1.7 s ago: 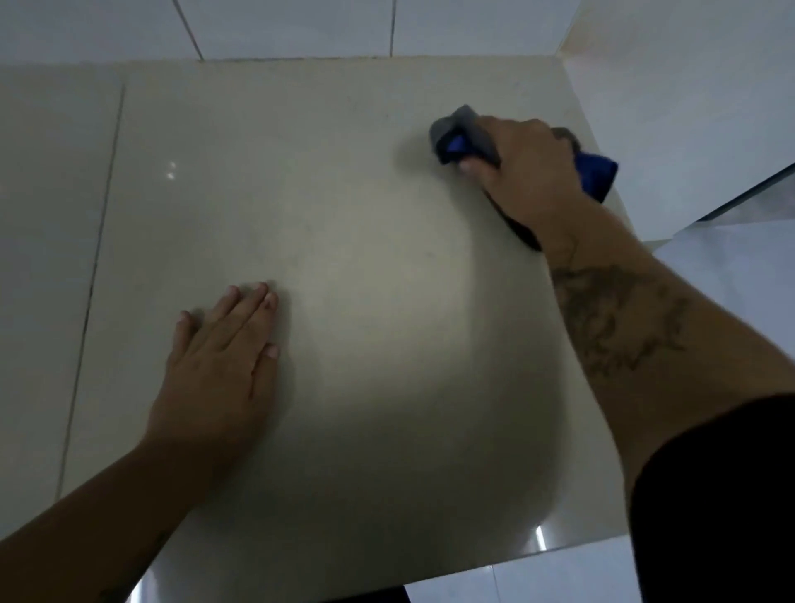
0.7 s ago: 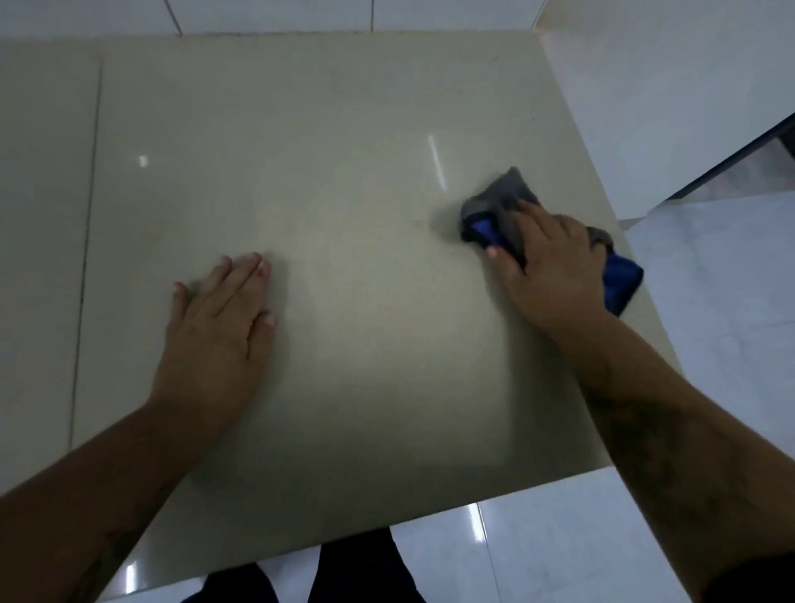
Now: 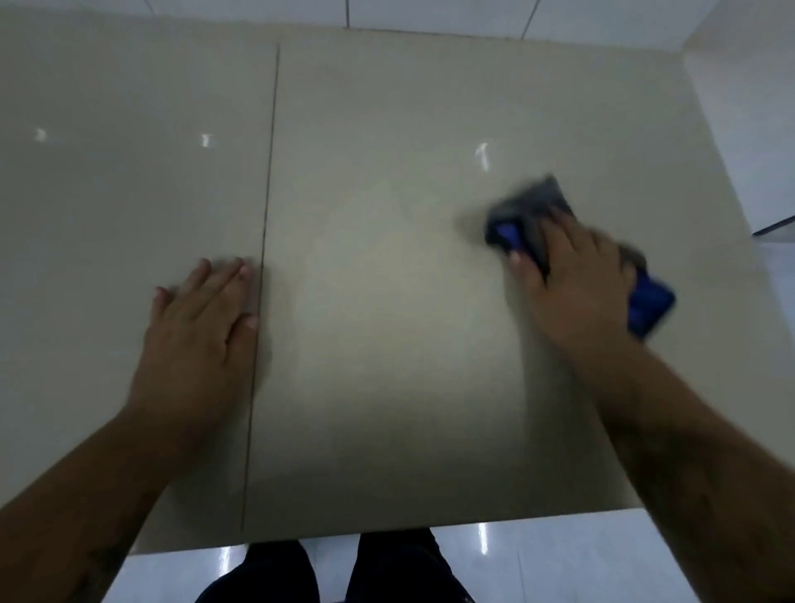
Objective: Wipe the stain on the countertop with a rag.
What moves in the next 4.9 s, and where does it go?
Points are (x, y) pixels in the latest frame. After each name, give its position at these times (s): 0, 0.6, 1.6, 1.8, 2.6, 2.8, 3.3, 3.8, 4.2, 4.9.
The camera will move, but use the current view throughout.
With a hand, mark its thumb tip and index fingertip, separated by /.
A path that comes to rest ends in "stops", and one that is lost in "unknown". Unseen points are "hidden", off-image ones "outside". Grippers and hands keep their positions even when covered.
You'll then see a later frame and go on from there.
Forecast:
gray and blue rag: (575, 255) (576, 295) (367, 435) (343, 223) (417, 99) (414, 216) (329, 85) (284, 205) (563, 128) (622, 162)
left hand: (249, 317)/(246, 267) (250, 324)/(257, 275) (182, 344)/(159, 299) (180, 334)/(136, 292) (192, 332)/(165, 283) (191, 334)/(169, 287) (193, 335)/(172, 289) (234, 305)/(212, 265) (384, 230)/(367, 190) (422, 216)/(400, 182)
right hand: (519, 254)/(542, 222) (521, 295)/(546, 256) (318, 496)/(296, 440) (304, 267)/(290, 225) (367, 104)/(380, 74) (364, 245)/(368, 206) (281, 103)/(285, 74) (242, 240)/(230, 207) (515, 121)/(533, 100) (574, 148)/(601, 126)

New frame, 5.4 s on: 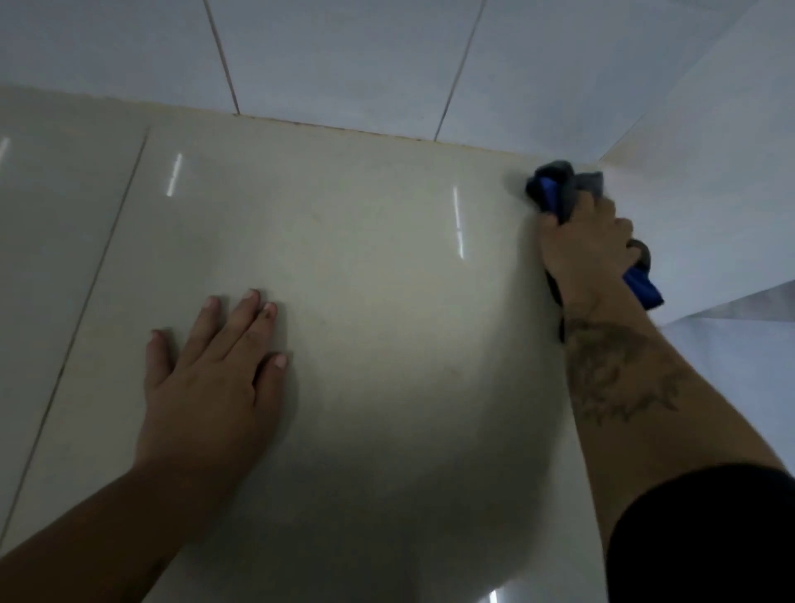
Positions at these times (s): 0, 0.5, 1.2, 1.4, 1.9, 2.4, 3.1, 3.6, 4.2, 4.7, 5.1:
gray and blue rag: (589, 236) (583, 223) (607, 215) (522, 200) (508, 220) (143, 166) outside outside outside (13, 174) outside
left hand: (275, 356)/(269, 308) (275, 357)/(269, 308) (277, 358)/(269, 310) (277, 359)/(270, 308) (31, 318)/(37, 259) outside outside outside outside outside outside
right hand: (555, 217)/(581, 207) (543, 192)/(562, 171) (567, 189)/(594, 178) (475, 170)/(504, 167) (458, 192)/(486, 185) (86, 186)/(95, 148) outside outside outside outside outside

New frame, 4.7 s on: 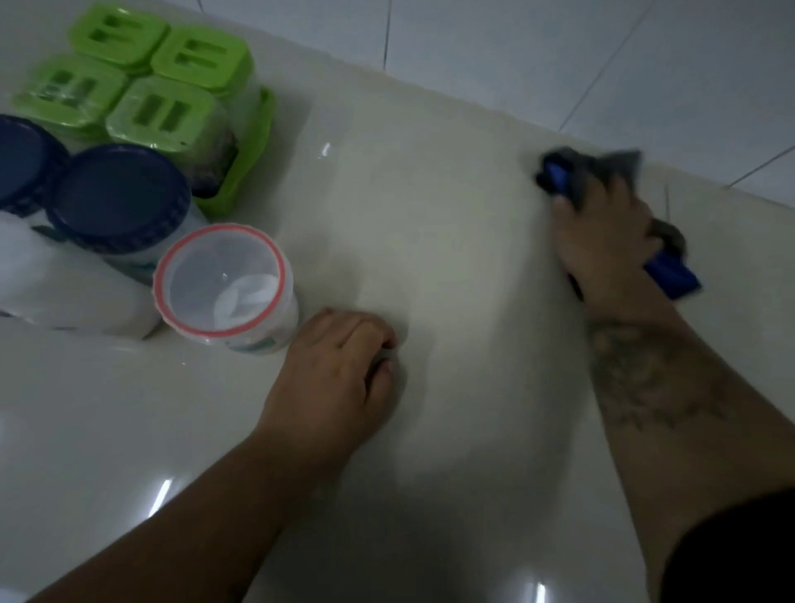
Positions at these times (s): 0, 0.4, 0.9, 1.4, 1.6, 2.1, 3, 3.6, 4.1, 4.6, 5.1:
gray and blue rag: (614, 221) (615, 501) (516, 445) (547, 334) (496, 538) (485, 523) outside outside (773, 474) outside (755, 542)
left hand: (382, 363)/(384, 349) (410, 452)/(393, 436) (397, 477)/(385, 440) (366, 484)/(350, 415) (358, 554)/(369, 482) (364, 519)/(349, 448) (665, 559)/(606, 480) (645, 443)/(598, 378) (655, 445)/(605, 377) (660, 444)/(616, 373) (609, 555)/(565, 477)
right hand: (556, 197)/(580, 176) (549, 522)/(544, 459) (449, 456)/(453, 393) (479, 320)/(501, 277) (428, 592)/(426, 510) (434, 572)/(432, 497) outside outside (713, 500)/(700, 436) (720, 255)/(740, 231) (700, 586)/(669, 508)

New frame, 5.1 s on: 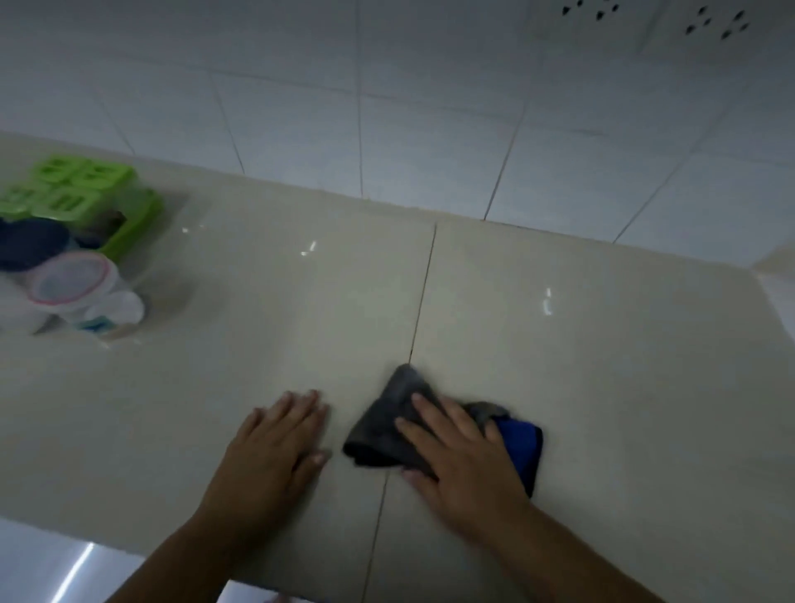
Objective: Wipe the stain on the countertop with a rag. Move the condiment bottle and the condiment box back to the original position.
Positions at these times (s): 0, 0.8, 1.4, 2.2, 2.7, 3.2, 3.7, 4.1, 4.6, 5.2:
gray and blue rag: (439, 435) (296, 488) (301, 480) (308, 491) (293, 477) (297, 479) (304, 468) stops
clear jar with red-rimmed lid: (87, 292) (87, 292) (87, 292) (87, 292) (87, 292) (87, 292) (87, 292) (125, 286) (409, 219) (459, 200)
left hand: (321, 447)/(324, 412) (142, 404)/(178, 377) (200, 392)/(205, 390) (148, 542)/(197, 510) (206, 471)/(232, 428) (203, 490)/(223, 410) (61, 386)/(60, 345) (75, 387)/(77, 355) (352, 290)/(340, 264) (376, 303)/(355, 272)
right hand: (404, 476)/(403, 430) (160, 549)/(182, 474) (272, 413)/(300, 410) (292, 530)/(304, 562) (225, 465)/(259, 420) (233, 456)/(293, 405) (52, 309)/(81, 233) (71, 293)/(107, 238) (386, 215)/(416, 173) (441, 200)/(460, 181)

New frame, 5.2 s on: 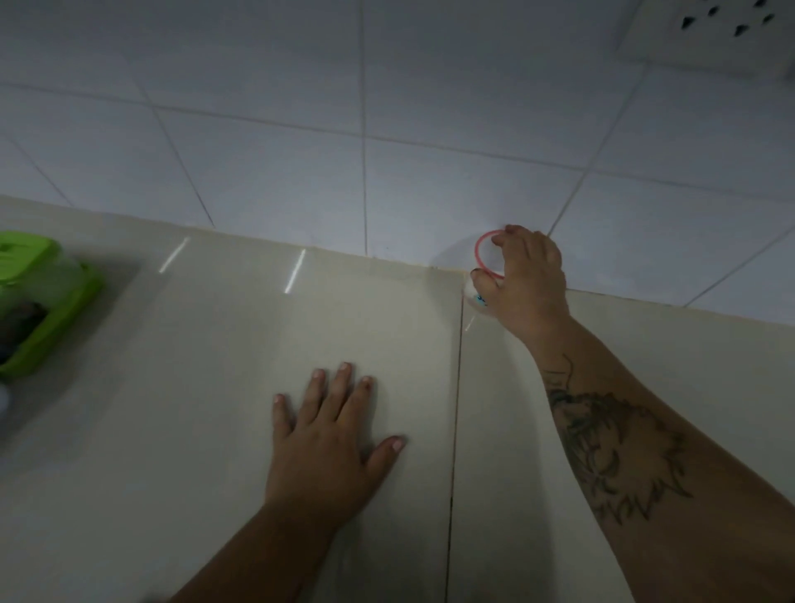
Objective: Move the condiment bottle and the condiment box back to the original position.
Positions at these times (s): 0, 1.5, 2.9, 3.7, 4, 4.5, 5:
white salt bottle: hidden outside (448, 257) (462, 253) stops
dark sauce bottle: hidden outside (403, 246) (409, 243) stops
blue-lidded jar: outside outside outside outside outside outside (273, 337)
blue-lidded jar: outside outside outside outside outside outside (170, 339)
left hand: (399, 433)/(366, 375) outside (415, 232)/(397, 190) outside outside outside (198, 362)/(159, 283)
right hand: (476, 272)/(496, 242) outside (450, 243)/(444, 206) outside outside outside (252, 367)/(256, 288)

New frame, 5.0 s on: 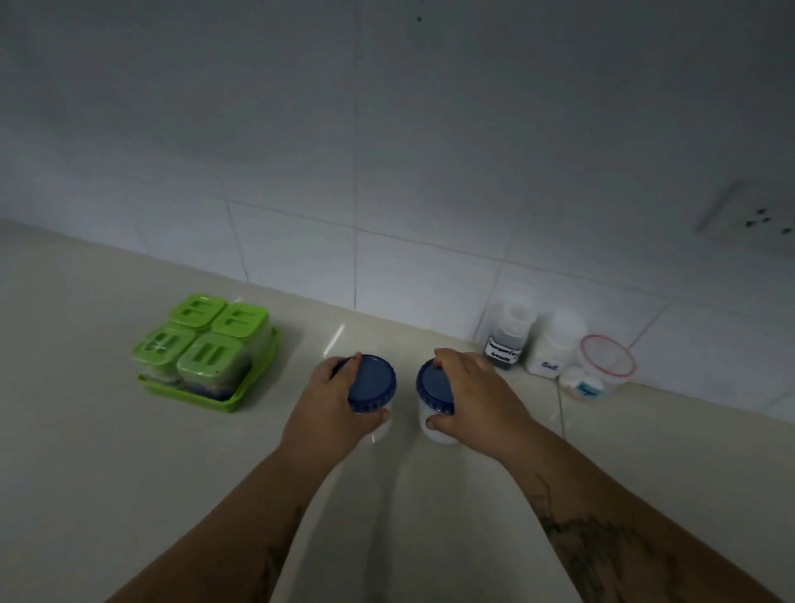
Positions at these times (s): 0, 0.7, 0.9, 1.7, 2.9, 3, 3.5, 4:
blue-lidded jar: (441, 400) (464, 334) stops
blue-lidded jar: (368, 394) (420, 323) stops
green condiment box set on tray: (207, 352) (207, 352) (207, 352) (206, 348) (329, 317) (334, 316) (329, 317) (332, 348)
left hand: (389, 414)/(361, 352) (428, 341)/(415, 295) (430, 339)/(419, 292) (149, 307)/(137, 297) (308, 308)/(308, 322) (314, 307)/(315, 325) (305, 322)/(273, 314) outside/(388, 592)
right hand: (427, 422)/(433, 362) (458, 354)/(461, 323) (459, 355)/(463, 322) (219, 349)/(251, 328) (349, 324)/(379, 302) (356, 325)/(384, 302) (364, 330)/(394, 315) outside/(470, 584)

